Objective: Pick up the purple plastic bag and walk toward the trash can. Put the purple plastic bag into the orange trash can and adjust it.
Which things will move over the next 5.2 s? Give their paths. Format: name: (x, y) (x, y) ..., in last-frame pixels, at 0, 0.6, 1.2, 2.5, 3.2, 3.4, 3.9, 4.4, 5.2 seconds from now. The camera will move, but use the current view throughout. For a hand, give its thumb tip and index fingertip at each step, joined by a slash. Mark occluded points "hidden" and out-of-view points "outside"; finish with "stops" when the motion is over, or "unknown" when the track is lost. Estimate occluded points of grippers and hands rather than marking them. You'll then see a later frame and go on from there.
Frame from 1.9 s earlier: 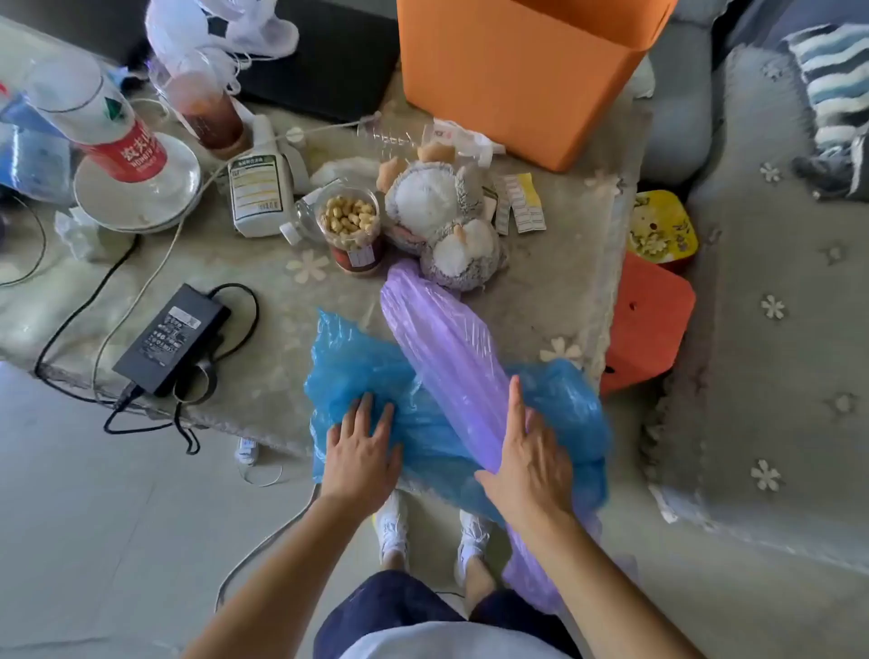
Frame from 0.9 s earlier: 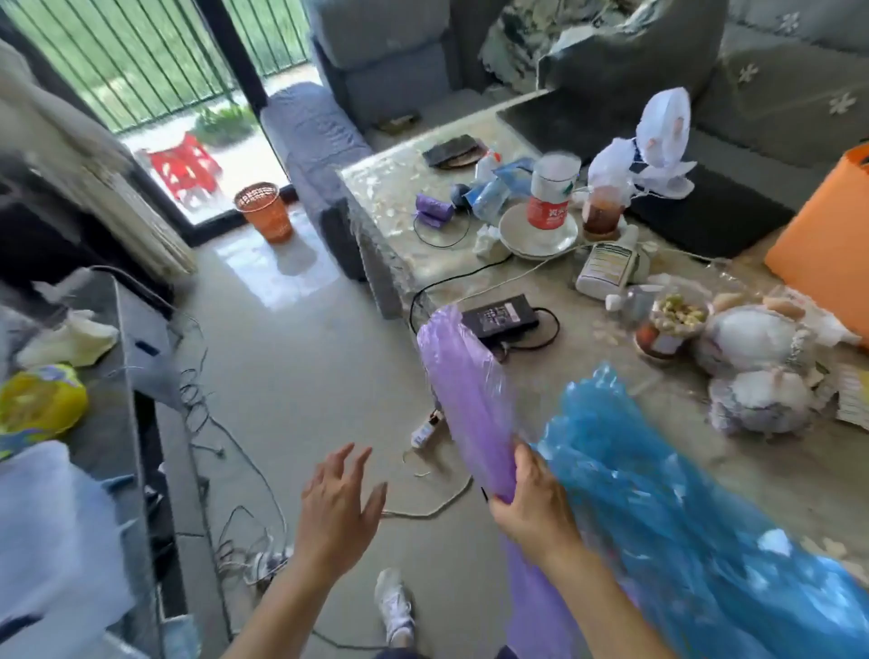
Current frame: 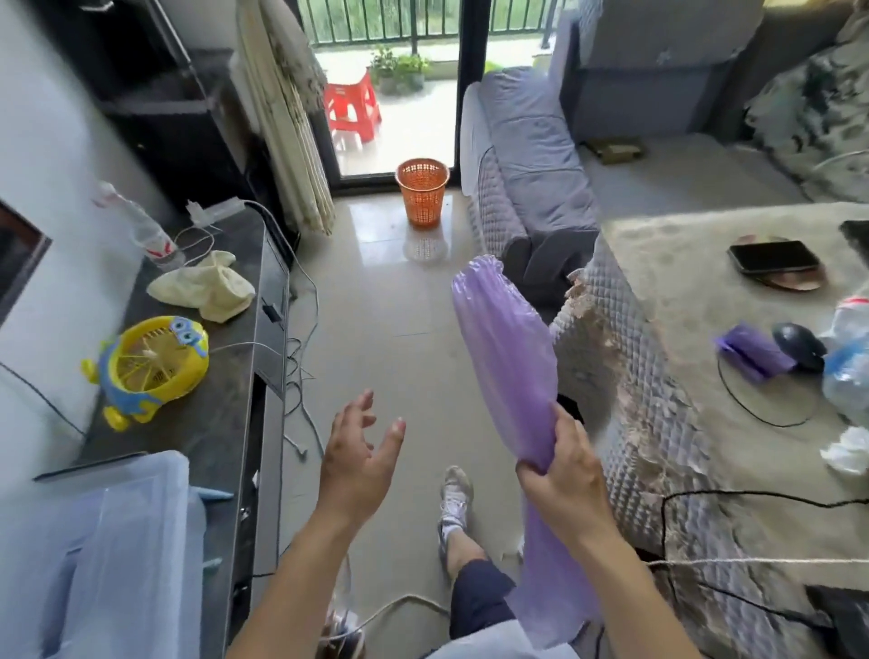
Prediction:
purple plastic bag: (527, 414) (447, 165) (412, 57) (411, 146) (431, 191) (438, 194) (424, 182) (421, 174) (424, 166)
left hand: (398, 420)/(371, 390) (359, 177)/(342, 167) (349, 45)/(341, 43) (383, 141)/(384, 138) (416, 169)/(417, 166) (417, 167)/(419, 165) (415, 165)/(416, 169) (412, 154)/(413, 155) (405, 149)/(403, 149)
right hand: (524, 465)/(549, 405) (447, 193)/(459, 160) (410, 74)/(424, 53) (406, 148)/(419, 145) (425, 180)/(431, 179) (427, 179)/(436, 182) (424, 159)/(432, 166) (436, 162)/(438, 163) (449, 168)/(454, 159)

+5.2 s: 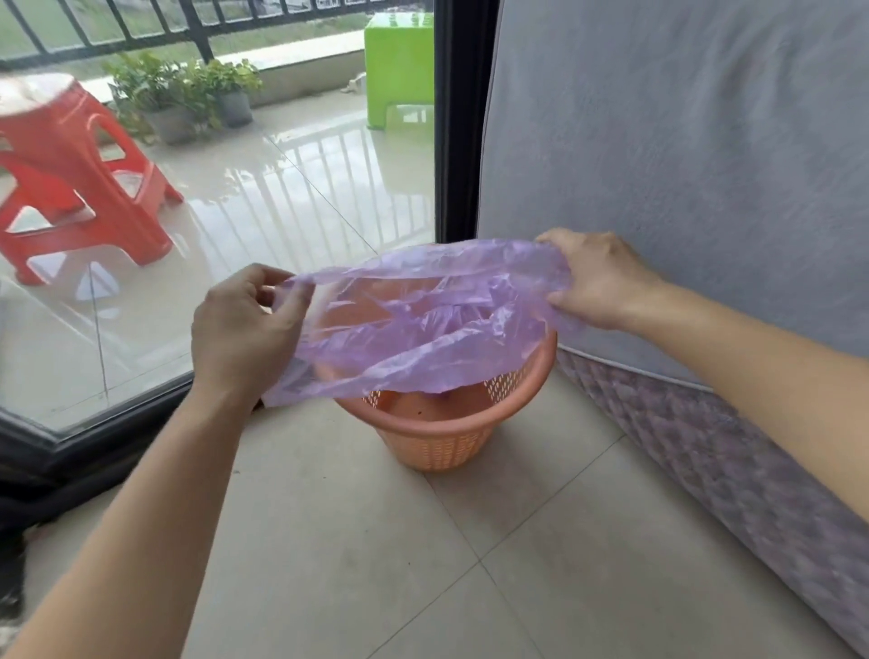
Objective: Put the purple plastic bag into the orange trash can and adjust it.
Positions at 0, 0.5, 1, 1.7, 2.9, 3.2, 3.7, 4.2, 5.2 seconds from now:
purple plastic bag: (432, 319) (441, 367) (422, 359) (424, 359) (431, 354) (436, 344) (431, 361) (430, 363) (404, 371)
orange perforated trash basket: (434, 380) (434, 380) (434, 380) (434, 380) (434, 380) (434, 380) (434, 380) (439, 361) (424, 372)
left hand: (315, 277)/(298, 277) (414, 359)/(424, 346) (389, 336)/(396, 299) (396, 371)/(383, 317) (379, 256)/(374, 259) (376, 279)/(382, 241) (379, 273)/(374, 265) (372, 274)/(357, 289) (338, 278)/(329, 315)
right hand: (538, 289)/(539, 244) (496, 309)/(503, 244) (480, 383)/(476, 364) (485, 395)/(476, 400) (451, 269)/(453, 253) (476, 262)/(458, 223) (467, 238)/(471, 250) (472, 237)/(503, 266) (467, 268)/(472, 276)

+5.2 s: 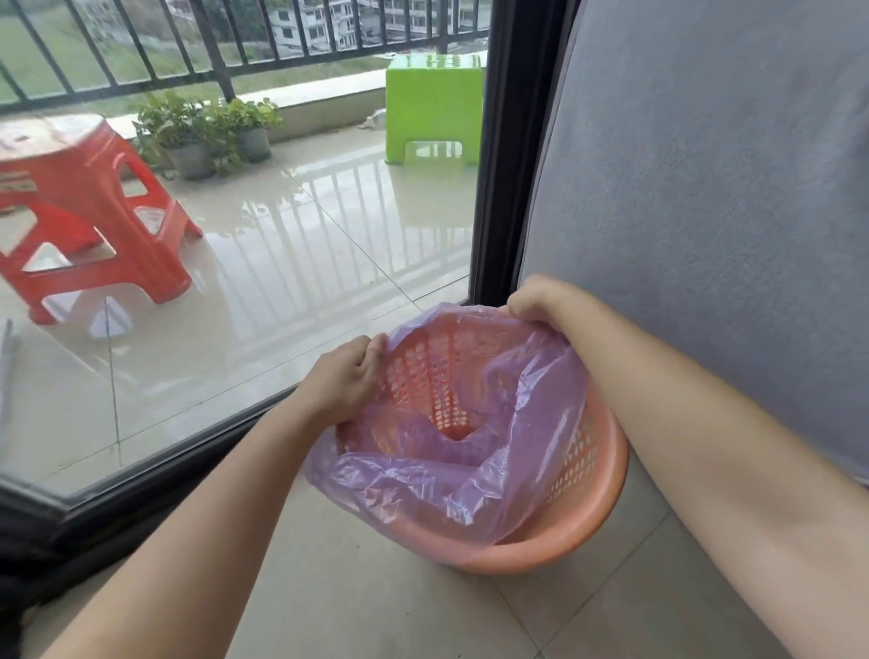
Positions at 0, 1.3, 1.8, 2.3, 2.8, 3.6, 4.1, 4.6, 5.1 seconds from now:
purple plastic bag: (455, 435) (499, 424) (431, 393) (430, 390) (430, 390) (397, 388) (403, 379) (403, 388) (405, 391)
orange perforated trash basket: (475, 435) (477, 437) (449, 414) (448, 413) (445, 410) (409, 399) stops
left hand: (386, 334)/(374, 372) (553, 357)/(488, 323) (488, 469)/(504, 449) (513, 477)/(476, 466) (503, 476)/(464, 465) (412, 462)/(391, 449) (432, 441)/(413, 440) (267, 451)/(269, 444) (335, 431)/(368, 413)
right hand: (518, 318)/(524, 327) (585, 335)/(564, 368) (553, 398)/(542, 421) (552, 376)/(528, 386) (583, 413)/(530, 452) (502, 421)/(479, 430) (481, 437)/(470, 438) (474, 408)/(473, 415) (470, 411)/(473, 413)

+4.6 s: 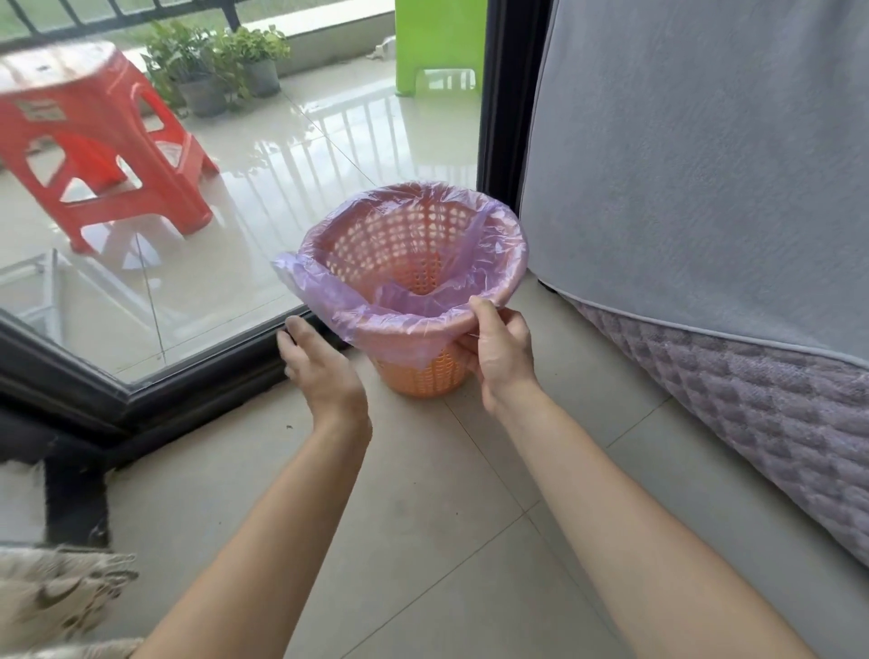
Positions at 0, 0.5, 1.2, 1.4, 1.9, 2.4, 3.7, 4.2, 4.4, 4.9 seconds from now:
purple plastic bag: (407, 283) (408, 284) (411, 285) (414, 286) (417, 287) (424, 278) (449, 295) (432, 334) (423, 337) (440, 346)
orange perforated trash basket: (415, 292) (414, 290) (415, 294) (416, 291) (416, 291) (427, 287) (449, 305) (438, 336) (420, 324) (420, 324)
left hand: (292, 323)/(293, 330) (348, 314)/(377, 304) (363, 343)/(371, 353) (361, 345)/(372, 354) (295, 306)/(305, 336) (384, 307)/(355, 307) (366, 286)/(337, 239) (366, 330)/(324, 287) (362, 269)/(330, 228) (371, 378)/(368, 377)
right hand: (469, 297)/(470, 311) (466, 302)/(469, 307) (491, 287)/(466, 307) (520, 312)/(483, 338) (537, 300)/(515, 339) (498, 294)/(506, 283) (451, 357)/(449, 352) (442, 311)/(435, 302) (436, 323)/(445, 324) (480, 399)/(491, 400)

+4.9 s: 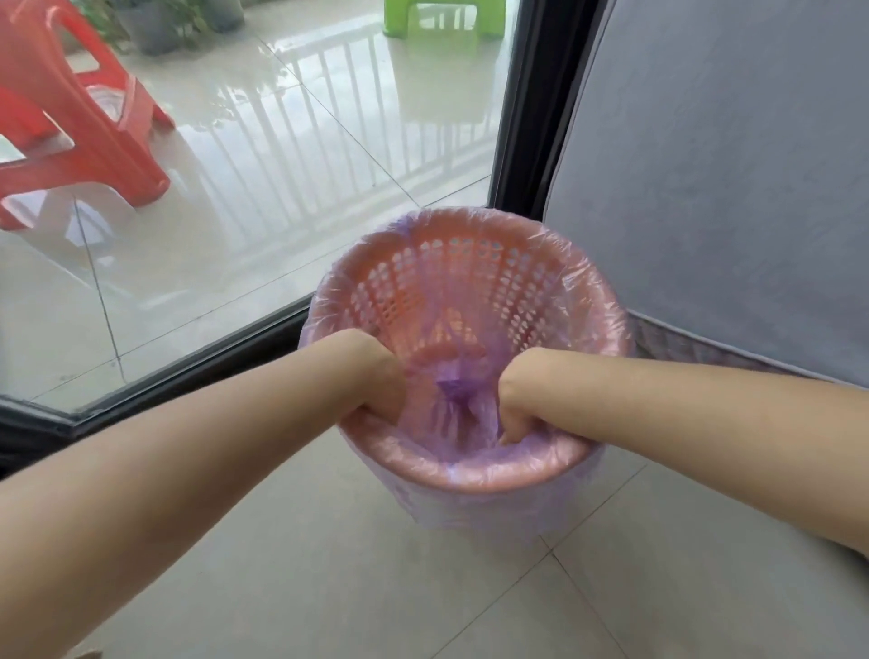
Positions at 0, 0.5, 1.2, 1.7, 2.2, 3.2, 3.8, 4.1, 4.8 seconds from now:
purple plastic bag: (459, 370) (438, 366) (464, 363) (454, 388) (442, 395) (412, 417) (403, 424) (414, 399) (403, 385)
left hand: (378, 415)/(372, 405) (400, 419)/(394, 402) (433, 377)/(428, 377) (415, 438)/(414, 435) (408, 433)/(400, 390) (367, 435)/(372, 406) (372, 441)/(373, 406) (391, 426)/(382, 405) (358, 383)/(338, 351)
right hand: (509, 437)/(519, 431) (449, 422)/(450, 395) (472, 436)/(457, 410) (489, 443)/(498, 418) (502, 453)/(536, 434) (456, 387)/(442, 372) (425, 445)/(429, 423) (437, 464)/(468, 444) (467, 338)/(445, 329)

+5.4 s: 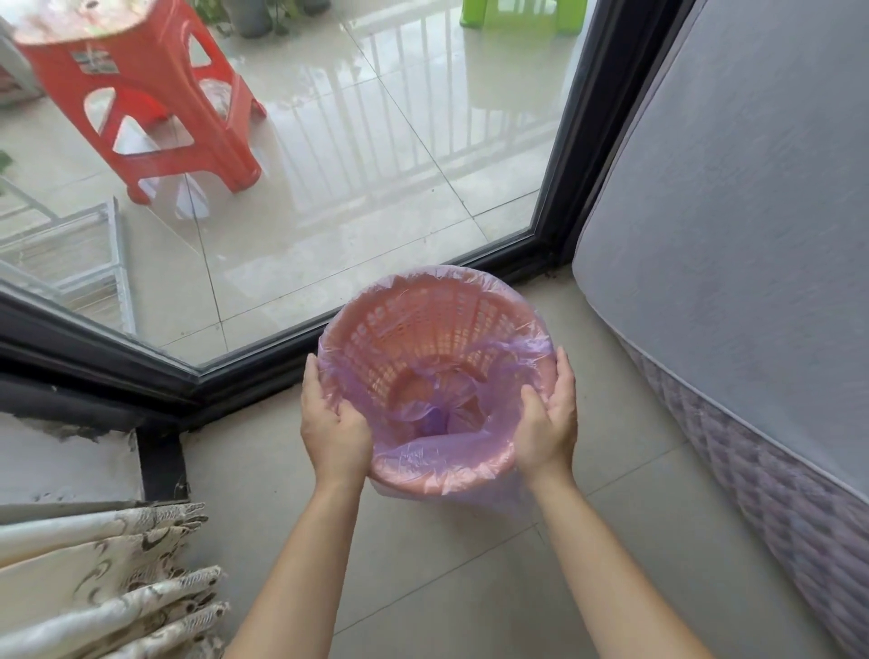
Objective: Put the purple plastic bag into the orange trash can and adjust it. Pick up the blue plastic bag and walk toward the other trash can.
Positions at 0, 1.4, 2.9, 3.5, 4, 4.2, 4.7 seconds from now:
purple plastic bag: (437, 387) (476, 355) (476, 355) (476, 355) hidden hidden hidden
orange perforated trash basket: (437, 383) (477, 354) (477, 354) (477, 354) hidden hidden hidden
left hand: (338, 406)/(308, 356) (388, 370)/(341, 330) unknown
right hand: (529, 388)/(559, 349) (556, 377)/(598, 334) unknown

